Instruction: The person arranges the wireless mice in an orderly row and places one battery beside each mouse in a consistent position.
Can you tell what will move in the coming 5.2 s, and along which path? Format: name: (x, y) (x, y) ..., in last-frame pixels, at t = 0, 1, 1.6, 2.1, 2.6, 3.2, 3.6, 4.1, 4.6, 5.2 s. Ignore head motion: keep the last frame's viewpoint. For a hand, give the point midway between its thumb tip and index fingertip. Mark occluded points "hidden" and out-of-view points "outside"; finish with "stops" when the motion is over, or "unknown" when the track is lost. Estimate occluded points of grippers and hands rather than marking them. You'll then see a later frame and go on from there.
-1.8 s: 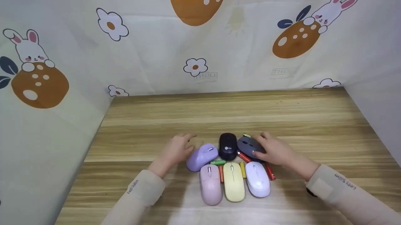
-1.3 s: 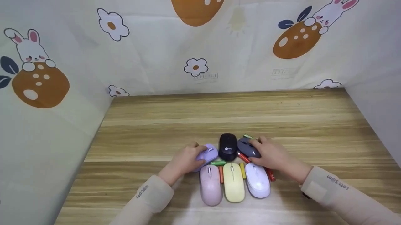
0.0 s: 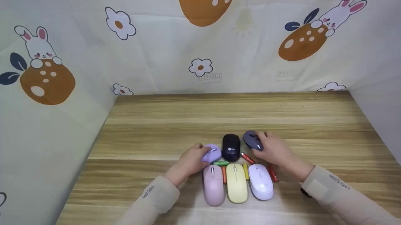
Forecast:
dark gray mouse: (253, 141) (265, 120) (261, 116) (260, 115) (260, 115) (259, 116) (263, 119) stops
dark green battery: (253, 139) (253, 139) (253, 139) (253, 139) (253, 139) (253, 139) (249, 137) (248, 138) (252, 140) (274, 137)
right hand: (252, 143) (264, 121) (259, 118) (258, 117) (257, 117) (252, 123) (247, 140) (248, 141) (251, 143) (271, 139)

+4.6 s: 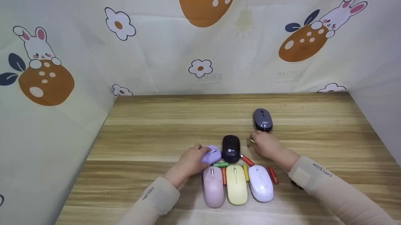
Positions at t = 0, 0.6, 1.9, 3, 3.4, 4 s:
dark green battery: (253, 141) (274, 138) (276, 120) (275, 120) (275, 123) (276, 123)
right hand: (251, 144) (271, 141) (274, 121) (273, 121) (274, 121) (270, 153)

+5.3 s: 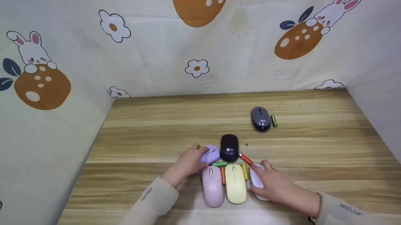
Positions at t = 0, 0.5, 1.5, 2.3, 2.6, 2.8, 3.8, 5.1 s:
white mouse: (258, 181) (266, 177) (270, 166) (271, 167) (272, 167) (271, 167) (272, 175) (272, 175)
thick red battery: (272, 173) (272, 173) (272, 173) (272, 173) (272, 173) (272, 173) hidden (289, 166)
right hand: (248, 179) (256, 174) (260, 164) (261, 164) (262, 164) (262, 164) (288, 159) (284, 169)

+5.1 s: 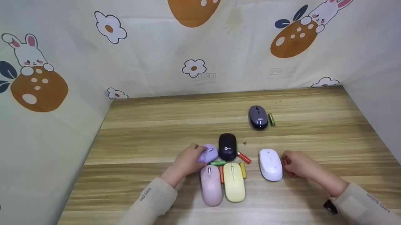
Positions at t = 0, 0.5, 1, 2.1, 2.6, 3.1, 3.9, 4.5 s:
black mouse: (227, 147) (227, 147) (227, 147) (224, 147) (222, 142) (221, 129) (218, 121) (217, 120)
right hand: (282, 167) (281, 166) (280, 165) (219, 149) (218, 145) (217, 132) (214, 124) (213, 123)

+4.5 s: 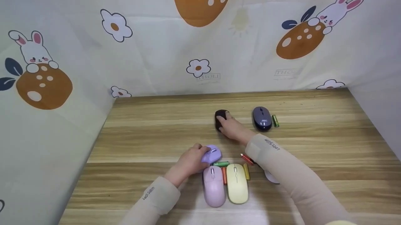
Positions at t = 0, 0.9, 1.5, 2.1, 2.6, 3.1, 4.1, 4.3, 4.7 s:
slim red battery: (247, 159) (247, 159) (247, 159) (245, 157) (243, 155) (239, 146) (235, 124) stops
right hand: (216, 123) (216, 123) (223, 121) (242, 159) (242, 161) (237, 151) (233, 127) (233, 125) (233, 124)

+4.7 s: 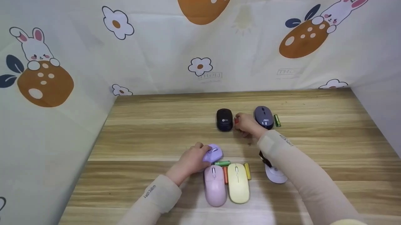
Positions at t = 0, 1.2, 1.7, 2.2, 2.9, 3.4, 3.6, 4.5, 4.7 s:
yellow mouse: (238, 183) (238, 183) (238, 183) (237, 183) (236, 177) (232, 174) (228, 173) (225, 172) (224, 172)
purple mouse: (214, 153) (214, 154) (213, 154) (213, 153) (200, 148) stops
pink mouse: (216, 186) (216, 186) (216, 186) (216, 186) (216, 186) (211, 186) (208, 186) (205, 186) (205, 186)
orange battery: (226, 175) (226, 175) (226, 175) (226, 175) (226, 175) (222, 174) (219, 173) (214, 171) (214, 171)
light green battery: (222, 163) (222, 163) (222, 163) (222, 163) (221, 159) (220, 155) (220, 154) (218, 144) (218, 144)
left hand: (208, 157) (208, 158) (208, 158) (212, 156) (198, 150) stops
right hand: (234, 123) (235, 122) (237, 154) (232, 186) (232, 179) (228, 176) (225, 175) (221, 174) (221, 174)

